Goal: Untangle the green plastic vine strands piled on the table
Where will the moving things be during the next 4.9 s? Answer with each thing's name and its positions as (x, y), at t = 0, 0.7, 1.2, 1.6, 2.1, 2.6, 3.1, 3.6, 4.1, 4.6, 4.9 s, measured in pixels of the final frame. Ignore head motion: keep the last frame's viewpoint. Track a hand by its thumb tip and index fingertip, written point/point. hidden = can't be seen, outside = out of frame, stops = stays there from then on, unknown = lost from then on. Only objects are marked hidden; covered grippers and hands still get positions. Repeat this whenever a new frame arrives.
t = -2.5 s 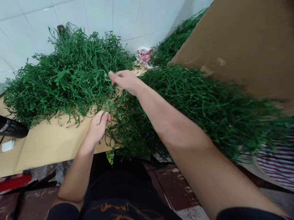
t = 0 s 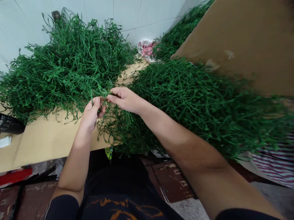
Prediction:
green plastic vine sprig: (103, 100) (101, 97) (102, 99) (101, 94) (104, 91) (109, 99) (107, 99) (105, 100) (107, 97) (138, 81) (123, 89)
left hand: (103, 95)/(103, 102) (102, 97)/(100, 108) (100, 103)/(103, 111) (102, 103)/(99, 116) (98, 108)/(96, 120) (111, 104)/(109, 115) (112, 104)/(107, 110) (103, 98)/(101, 104) (105, 104)/(105, 107) (120, 109)/(121, 106) (119, 90)/(113, 83)
right hand: (106, 98)/(112, 102) (106, 91)/(109, 95) (110, 97)/(116, 101) (108, 86)/(112, 97) (116, 73)/(120, 83) (108, 101)/(113, 100) (109, 103)/(105, 104) (109, 102)/(104, 100) (111, 90)/(110, 89) (122, 55)/(130, 67) (114, 55)/(111, 77)

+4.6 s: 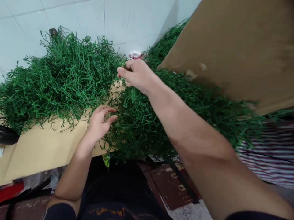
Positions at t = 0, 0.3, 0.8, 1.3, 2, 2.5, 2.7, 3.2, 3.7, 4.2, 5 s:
green plastic vine sprig: (129, 90) (116, 98) (112, 103) (113, 103) (103, 112) (109, 107) (117, 104) (130, 102) (114, 99) (92, 117) (81, 124)
left hand: (114, 116)/(115, 113) (112, 99)/(107, 92) (111, 107)/(109, 116) (99, 117)/(101, 126) (97, 108)/(101, 115) (97, 107)/(100, 112) (103, 110)/(106, 113) (125, 122)/(124, 121) (116, 106)/(116, 114) (84, 109)/(91, 112) (77, 118)/(76, 119)
right hand: (114, 69)/(121, 78) (106, 69)/(104, 88) (108, 63)/(110, 83) (128, 55)/(129, 73) (97, 97)/(103, 105) (105, 92)/(114, 98) (115, 87)/(123, 90) (118, 71)/(120, 81) (111, 63)/(109, 79) (83, 128)/(88, 133) (84, 120)/(92, 97)

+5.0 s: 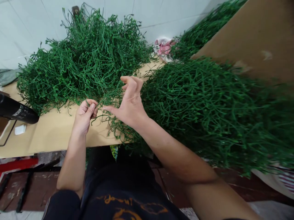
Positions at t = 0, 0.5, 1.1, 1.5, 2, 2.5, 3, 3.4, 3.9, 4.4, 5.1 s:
green plastic vine sprig: (100, 110) (102, 114) (105, 111) (96, 115) (120, 96) (119, 97) (120, 97) (122, 96) (121, 94) (121, 94) (106, 98)
left hand: (97, 103)/(95, 105) (103, 103)/(105, 110) (109, 99)/(103, 103) (91, 84)/(87, 91) (121, 87)/(116, 91) (123, 88)/(120, 92) (120, 88)/(119, 92) (119, 81)/(119, 87) (113, 78)/(114, 83) (119, 76)/(118, 85) (99, 76)/(100, 82)
right hand: (103, 105)/(114, 82) (103, 112)/(102, 110) (105, 114)/(109, 116) (107, 137)/(113, 138) (123, 96)/(130, 87) (121, 95)/(123, 97) (120, 102)/(120, 107) (129, 103)/(132, 111) (130, 107)/(135, 116) (118, 102)/(123, 95) (131, 114)/(135, 126)

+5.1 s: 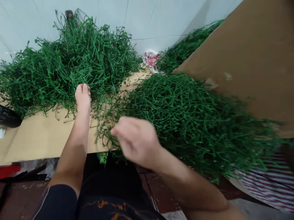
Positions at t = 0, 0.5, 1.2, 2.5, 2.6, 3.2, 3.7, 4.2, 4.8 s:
green plastic vine sprig: (96, 103) (110, 98) (99, 104) (108, 101) (108, 100) (99, 109) (114, 100) (105, 106) (113, 102)
left hand: (89, 81)/(90, 87) (110, 87)/(107, 95) (95, 88)/(95, 93) (107, 92)/(106, 97) (107, 94)/(106, 95) (97, 89)/(95, 93) (117, 91)/(114, 97) (103, 85)/(102, 94) (115, 91)/(112, 99)
right hand: (116, 123)/(120, 135) (113, 101)/(116, 97) (106, 125)/(109, 133) (110, 98)/(109, 105) (112, 95)/(110, 104) (99, 124)/(101, 126) (122, 99)/(124, 94) (106, 116)/(106, 123) (119, 98)/(122, 94)

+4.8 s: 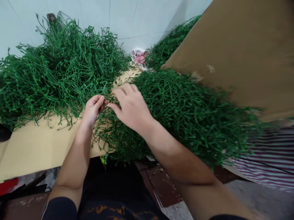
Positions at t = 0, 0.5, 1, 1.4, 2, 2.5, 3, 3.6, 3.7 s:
green plastic vine sprig: (106, 106) (92, 113) (102, 108) (105, 106) (105, 111) (100, 111) (105, 108) (113, 111) (112, 110)
left hand: (106, 95)/(104, 103) (88, 91)/(88, 100) (103, 96)/(100, 105) (106, 98)/(102, 105) (102, 99)/(102, 105) (96, 96)/(96, 104) (105, 102)/(103, 109) (109, 111)/(111, 114) (109, 109)/(111, 112)
right hand: (111, 103)/(113, 98) (103, 136)/(103, 142) (105, 106)/(106, 109) (106, 107)/(109, 105) (106, 117)/(105, 120) (104, 115)/(106, 122) (146, 84)/(146, 82) (129, 63)/(127, 72) (138, 57)/(135, 67)

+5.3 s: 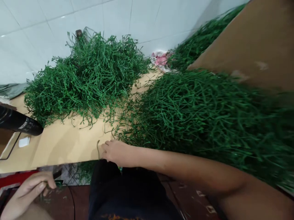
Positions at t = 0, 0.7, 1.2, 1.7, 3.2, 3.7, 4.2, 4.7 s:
tangled green plastic vine sprig: hidden hidden (75, 101) (83, 104) (133, 103) (124, 108) (127, 112) (120, 110)
left hand: (48, 181)/(52, 186) (51, 140)/(55, 140) (72, 94)/(69, 95) (80, 92)/(72, 88) (98, 111)/(96, 106) (111, 95)/(113, 89) (120, 100)/(118, 102) (106, 101)/(110, 97)

